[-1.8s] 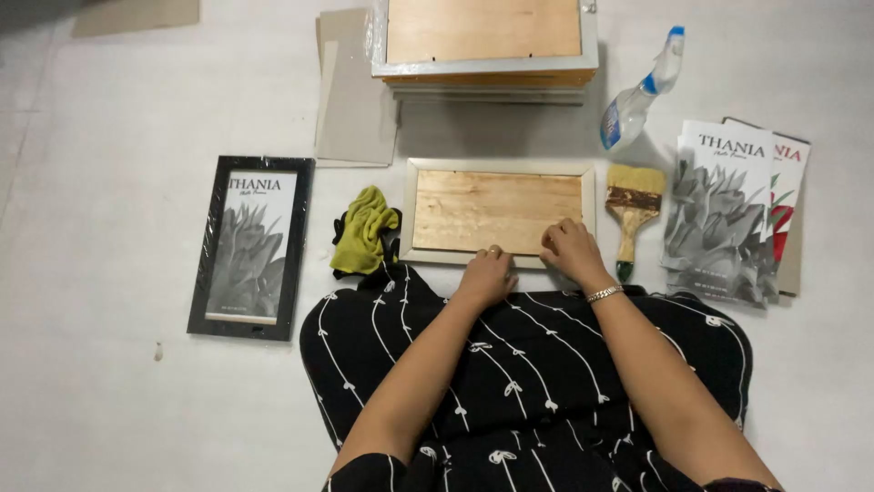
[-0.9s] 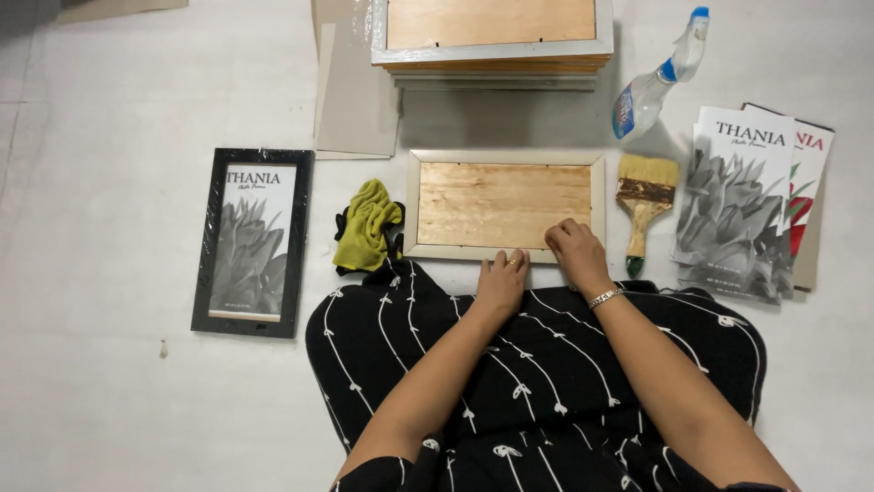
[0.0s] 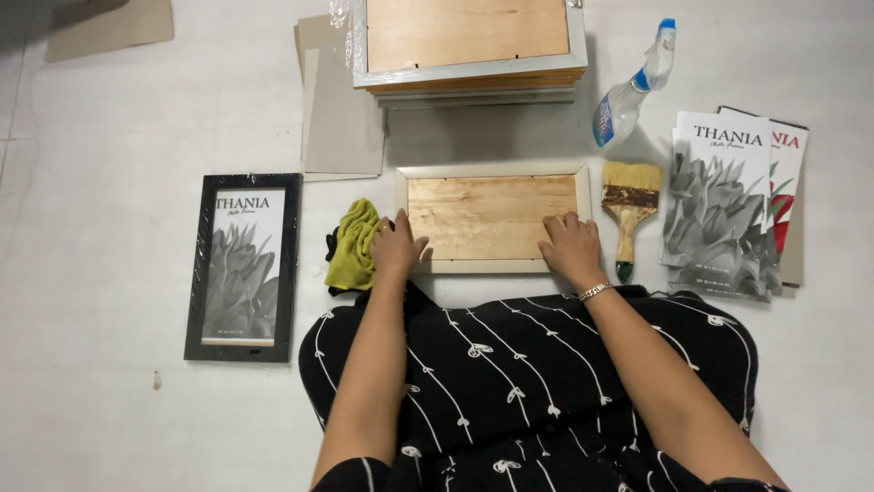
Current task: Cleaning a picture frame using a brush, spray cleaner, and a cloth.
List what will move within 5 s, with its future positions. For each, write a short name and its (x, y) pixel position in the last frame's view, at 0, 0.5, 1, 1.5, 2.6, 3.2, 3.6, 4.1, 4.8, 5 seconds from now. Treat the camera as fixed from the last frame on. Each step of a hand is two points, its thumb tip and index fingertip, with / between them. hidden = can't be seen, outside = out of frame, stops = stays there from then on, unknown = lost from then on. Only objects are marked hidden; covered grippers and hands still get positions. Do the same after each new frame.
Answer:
left hand: (429, 241)/(401, 212) (426, 227)/(392, 211) (422, 224)/(392, 210) (455, 258)/(448, 218) (450, 254)/(449, 217) (459, 235)/(448, 220) (456, 204)/(445, 180) (456, 205)/(443, 190) (521, 205)/(522, 180) (526, 214)/(527, 181)
right hand: (539, 244)/(546, 221) (544, 233)/(556, 207) (544, 232)/(554, 205) (533, 257)/(538, 248) (533, 254)/(536, 250) (538, 235)/(541, 238) stops

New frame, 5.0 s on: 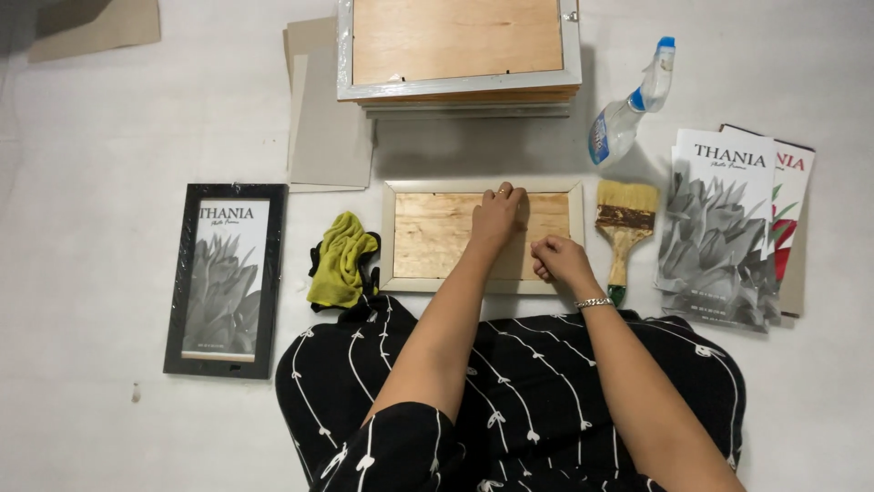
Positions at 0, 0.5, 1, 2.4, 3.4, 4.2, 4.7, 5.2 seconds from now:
wide paintbrush with green-tipped wooden handle: (624, 230) (624, 230) (624, 230) (624, 230) (624, 230) (651, 217) (653, 250) (602, 227)
left hand: (520, 228)/(522, 195) (517, 226)/(521, 198) (502, 240)/(488, 204) (428, 250)/(401, 229) (440, 277)/(399, 237) (409, 241)/(380, 231) (411, 241)/(380, 227) (417, 242)/(380, 226)
right hand: (534, 249)/(533, 257) (533, 248)/(532, 258) (535, 244)/(532, 251) (561, 252)/(573, 235) (561, 255)/(572, 235) (662, 243)/(696, 225) (638, 239)/(646, 224) (575, 219)/(598, 216)

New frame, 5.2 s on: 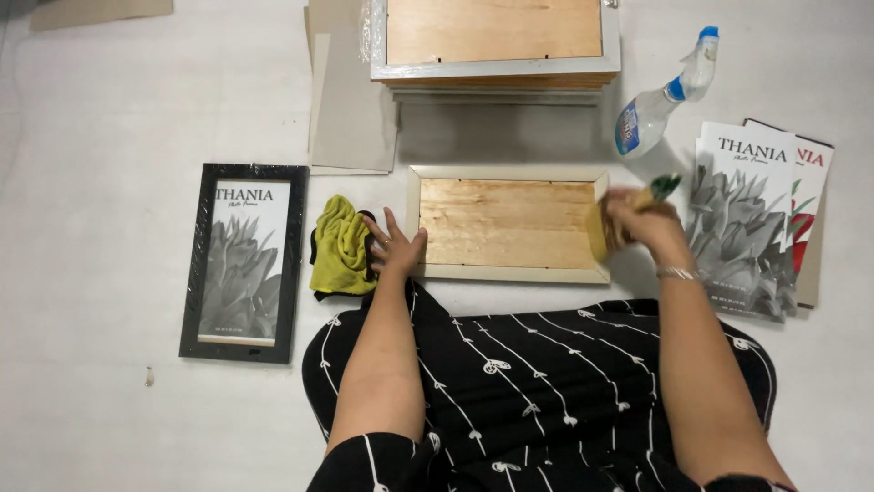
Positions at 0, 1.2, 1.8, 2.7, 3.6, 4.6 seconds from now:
wide paintbrush with green-tipped wooden handle: (624, 216) (596, 247) (457, 254) (459, 248) (461, 259) (435, 167)
left hand: (425, 226)/(386, 209) (427, 220)/(390, 204) (400, 208)/(391, 204) (408, 212)/(397, 209) (412, 214)/(398, 213) (415, 216)/(397, 215)
right hand: (593, 207)/(614, 205) (599, 267)/(594, 247) (458, 270)/(455, 245) (457, 268)/(456, 244) (454, 249)/(448, 239) (432, 176)/(428, 153)

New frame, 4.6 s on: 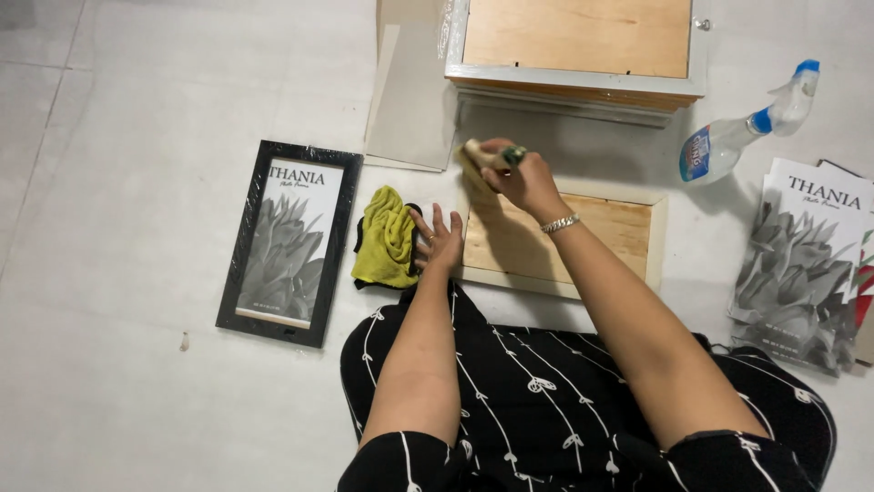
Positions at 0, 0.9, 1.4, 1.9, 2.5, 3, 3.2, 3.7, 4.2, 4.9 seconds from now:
wide paintbrush with green-tipped wooden handle: (486, 161) (482, 180) (630, 199) (532, 192) (673, 262) (622, 266) (648, 195) (578, 233) (542, 248) (535, 177)
right hand: (483, 170)/(482, 146) (486, 196)/(479, 171) (636, 205)/(631, 185) (547, 206)/(534, 188) (661, 268)/(655, 253) (629, 278)/(612, 259) (634, 202)/(649, 194) (574, 232)/(574, 218) (535, 247)/(525, 227) (529, 181)/(535, 166)

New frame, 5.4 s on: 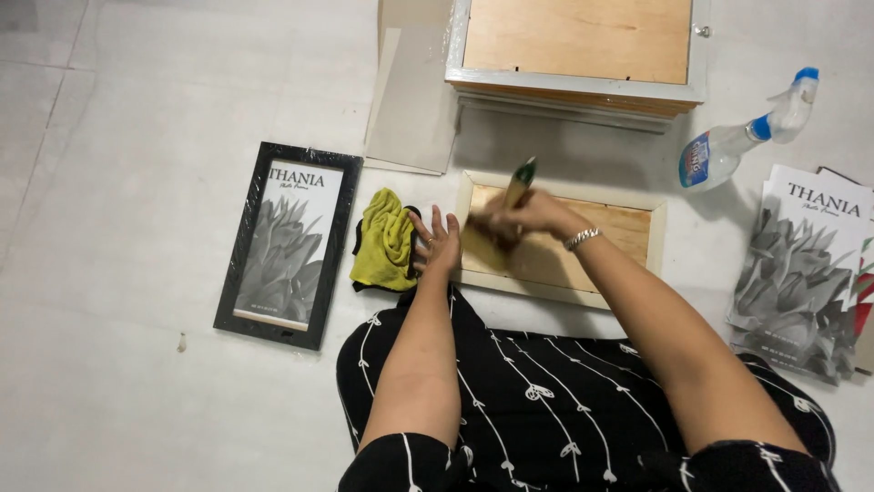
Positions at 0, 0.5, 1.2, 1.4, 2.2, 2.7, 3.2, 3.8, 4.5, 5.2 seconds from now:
wide paintbrush with green-tipped wooden handle: (497, 221) (493, 236) (606, 195) (707, 218) (493, 208) (699, 255) (510, 258) (632, 300) (551, 302) (747, 282)
left hand: (452, 211)/(434, 207) (450, 210)/(434, 206) (451, 209)/(432, 206) (451, 211)/(430, 203) (447, 207)/(431, 202) (449, 206)/(433, 201) (435, 203)/(420, 203) (442, 217)/(429, 210) (416, 211)/(428, 208) (445, 211)/(436, 212)
right hand: (491, 217)/(492, 208) (490, 235)/(486, 221) (598, 195)/(608, 188) (702, 217)/(708, 203) (476, 205)/(488, 197) (652, 252)/(668, 260) (487, 243)/(496, 235) (607, 255)/(615, 242) (512, 250)/(519, 240) (697, 247)/(708, 245)

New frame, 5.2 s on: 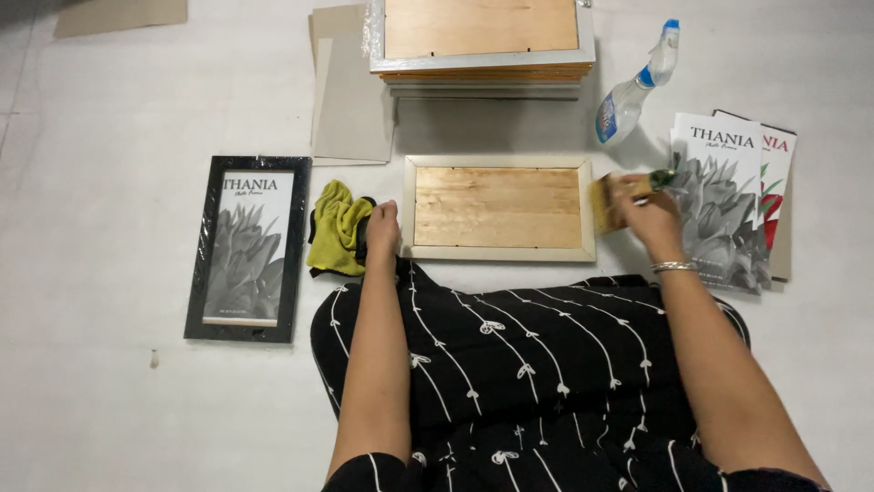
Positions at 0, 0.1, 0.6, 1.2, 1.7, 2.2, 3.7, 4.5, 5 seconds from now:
beige picture frame with wooden backing: (498, 208) (498, 208) (498, 208) (496, 209) (509, 183) (514, 184) (499, 208) stops
wide paintbrush with green-tipped wooden handle: (625, 195) (642, 177) (627, 198) (637, 188) (637, 188) (637, 188) (624, 203) (659, 215) (587, 203)
left hand: (393, 200)/(387, 205) (402, 208)/(391, 211) (419, 215)/(400, 210) (416, 215)/(396, 203) (415, 198)/(395, 175) (383, 184)/(391, 184) (408, 219)/(389, 215) (411, 218)/(395, 213) (417, 218)/(402, 217)
right hand: (614, 196)/(625, 195) (635, 187)/(637, 163) (616, 238)/(608, 205) (574, 224)/(595, 201) (593, 210)/(615, 185) (631, 188)/(625, 187) (604, 247)/(631, 234) (661, 206)/(665, 199) (575, 208)/(579, 199)

